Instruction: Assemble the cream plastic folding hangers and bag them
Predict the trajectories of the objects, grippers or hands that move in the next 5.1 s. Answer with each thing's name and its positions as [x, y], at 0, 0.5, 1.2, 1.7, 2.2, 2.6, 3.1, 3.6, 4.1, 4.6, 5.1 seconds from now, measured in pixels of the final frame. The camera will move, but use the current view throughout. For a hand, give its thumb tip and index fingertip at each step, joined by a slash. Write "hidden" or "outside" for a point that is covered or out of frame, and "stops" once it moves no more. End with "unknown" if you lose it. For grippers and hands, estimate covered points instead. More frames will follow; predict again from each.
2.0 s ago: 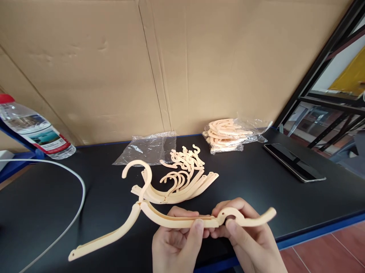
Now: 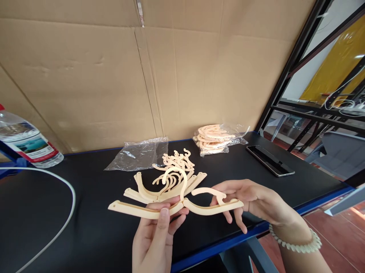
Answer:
cream folding hanger: [184, 202] [192, 204] [222, 187] [214, 208] [206, 209] [220, 209] [217, 209] stops
cream folding hanger: hidden hidden hidden hidden hidden hidden [158, 199] [171, 196] [166, 198] [154, 189] [157, 190]
small cream hanger end piece: hidden hidden hidden hidden hidden hidden hidden hidden hidden [189, 159] [191, 148]
left hand: [172, 205]/[172, 206] [184, 206]/[180, 212] [191, 224]/[193, 210] [167, 230]/[179, 229] [155, 227]/[171, 221] [164, 223]/[184, 213] [161, 221]/[174, 211] [174, 196]/[174, 192] [162, 197]/[165, 199] [159, 191]/[165, 195] [157, 191]/[165, 192]
right hand: [237, 198]/[210, 195] [223, 193]/[220, 198] [239, 173]/[237, 174] [236, 173]/[243, 184] [242, 174]/[237, 171] [237, 182]/[233, 184] [229, 178]/[224, 179] [194, 158]/[192, 162] [191, 157]/[192, 161] [188, 161]/[192, 162] [194, 146]/[196, 145]

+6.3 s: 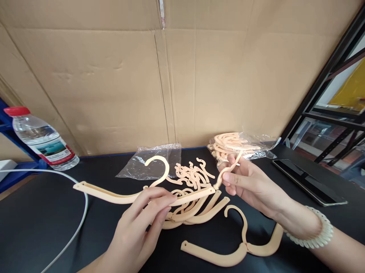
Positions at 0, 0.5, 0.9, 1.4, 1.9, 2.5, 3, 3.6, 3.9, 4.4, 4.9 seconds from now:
cream folding hanger: [149, 194] [153, 204] [153, 210] [151, 210] [148, 208] [145, 194] [147, 213] [154, 241] [146, 248] [123, 246] [129, 261]
small cream hanger end piece: [228, 169] [233, 176] [229, 175] [232, 179] [228, 183] [228, 183] [245, 189] [286, 231] [289, 246] [256, 248] [254, 253]
left hand: [162, 206]/[177, 202] [160, 216]/[178, 206] [165, 219]/[179, 214] [158, 222]/[179, 215] [158, 221]/[175, 215] [163, 205]/[179, 205] [178, 264]/[202, 259] [223, 233]/[223, 234] [209, 249]/[204, 248] [204, 253]/[183, 256] [213, 272]/[193, 269]
right hand: [225, 172]/[230, 165] [220, 180]/[217, 176] [221, 174]/[211, 177] [224, 192]/[221, 190] [218, 192]/[215, 197] [210, 195]/[209, 196] [218, 199]/[219, 196] [240, 230]/[240, 227] [241, 238]/[242, 234] [227, 252]/[228, 252] [234, 262]/[232, 267]

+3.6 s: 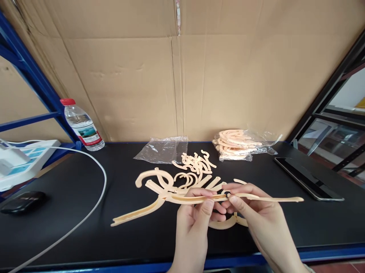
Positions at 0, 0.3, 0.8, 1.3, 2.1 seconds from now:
cream folding hanger: [163, 194] [157, 199] [142, 195] [146, 202] [144, 206]
small cream hanger end piece: [262, 199] [263, 208] [238, 209] [235, 210] [239, 213]
left hand: [213, 195]/[214, 197] [202, 203]/[198, 205] [198, 208]/[183, 208] [203, 216]/[189, 216] [209, 223]/[194, 221]
right hand: [227, 196]/[229, 196] [227, 202]/[229, 201] [215, 210]/[217, 212] [219, 215]/[218, 218] [219, 227]/[218, 233]

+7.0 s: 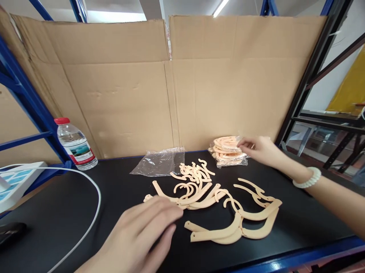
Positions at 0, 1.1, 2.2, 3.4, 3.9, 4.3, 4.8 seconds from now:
cream folding hanger: [242, 231] [240, 230] [226, 202] [221, 197] stops
cream folding hanger: [240, 215] [238, 212] [227, 194] [218, 191] stops
cream folding hanger: hidden [172, 192] [164, 188] [166, 185] [158, 171] stops
small cream hanger end piece: [258, 191] hidden [225, 175] stops
small cream hanger end piece: hidden hidden hidden [212, 167] [226, 167] [228, 169] [224, 159]
right hand: [240, 147]/[237, 150] [251, 227]/[236, 195] [231, 194]/[229, 194] [213, 158]/[216, 158] [217, 152]/[224, 155] [214, 160]/[211, 162] [215, 160]/[210, 164]

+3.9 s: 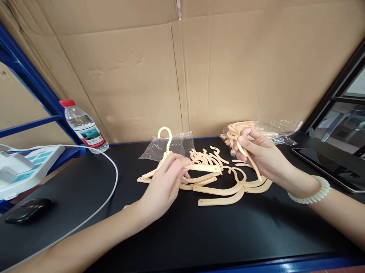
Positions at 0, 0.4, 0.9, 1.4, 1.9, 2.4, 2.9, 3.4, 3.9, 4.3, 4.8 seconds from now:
cream folding hanger: [167, 157] [163, 158] [166, 158] [156, 142] [160, 152] [156, 152] [162, 161] [160, 165] [163, 169] [161, 165] [158, 166]
small cream hanger end piece: [248, 155] [251, 157] [248, 145] [240, 146] [245, 158] [235, 162] [241, 160] [233, 166] [233, 169] [233, 166] [232, 166]
left hand: [182, 170]/[194, 169] [184, 170]/[194, 166] [188, 170]/[199, 166] [180, 154]/[189, 149] [183, 166]/[193, 162] [180, 166]/[190, 159] [187, 176]/[198, 171] [186, 178]/[199, 176] [186, 184]/[203, 179] [184, 177]/[198, 176] [180, 177]/[199, 178]
right hand: [237, 137]/[245, 141] [233, 146]/[228, 148] [235, 146]/[229, 151] [229, 154]/[230, 153] [230, 165]/[229, 166] [223, 171]/[220, 177] [230, 167]/[228, 170] [226, 176]/[225, 180] [223, 178]/[226, 182] [226, 173]/[227, 179] [224, 176]/[227, 182]

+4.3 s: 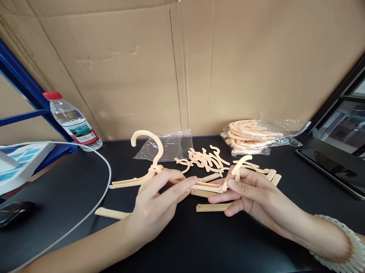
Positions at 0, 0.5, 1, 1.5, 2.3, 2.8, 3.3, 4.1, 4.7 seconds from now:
cream folding hanger: [155, 169] [151, 170] [151, 171] [154, 170] [145, 175] [145, 175] [147, 174] [150, 179] [226, 171]
small cream hanger end piece: [236, 171] [235, 172] [240, 175] [247, 174] [246, 172] [240, 175] [238, 175] [262, 181] [296, 159]
left hand: [180, 183]/[196, 182] [175, 183]/[197, 184] [175, 182]/[198, 186] [177, 183]/[199, 183] [174, 183]/[196, 183] [176, 183]/[199, 186] [180, 186]/[200, 188] [181, 189]/[200, 185] [183, 184]/[196, 169]
right hand: [227, 179]/[229, 187] [226, 183]/[229, 189] [227, 186]/[232, 190] [225, 185]/[231, 190] [228, 183]/[230, 187] [227, 184]/[232, 192] [226, 186]/[233, 195] [227, 192]/[227, 196] [282, 174]/[275, 156]

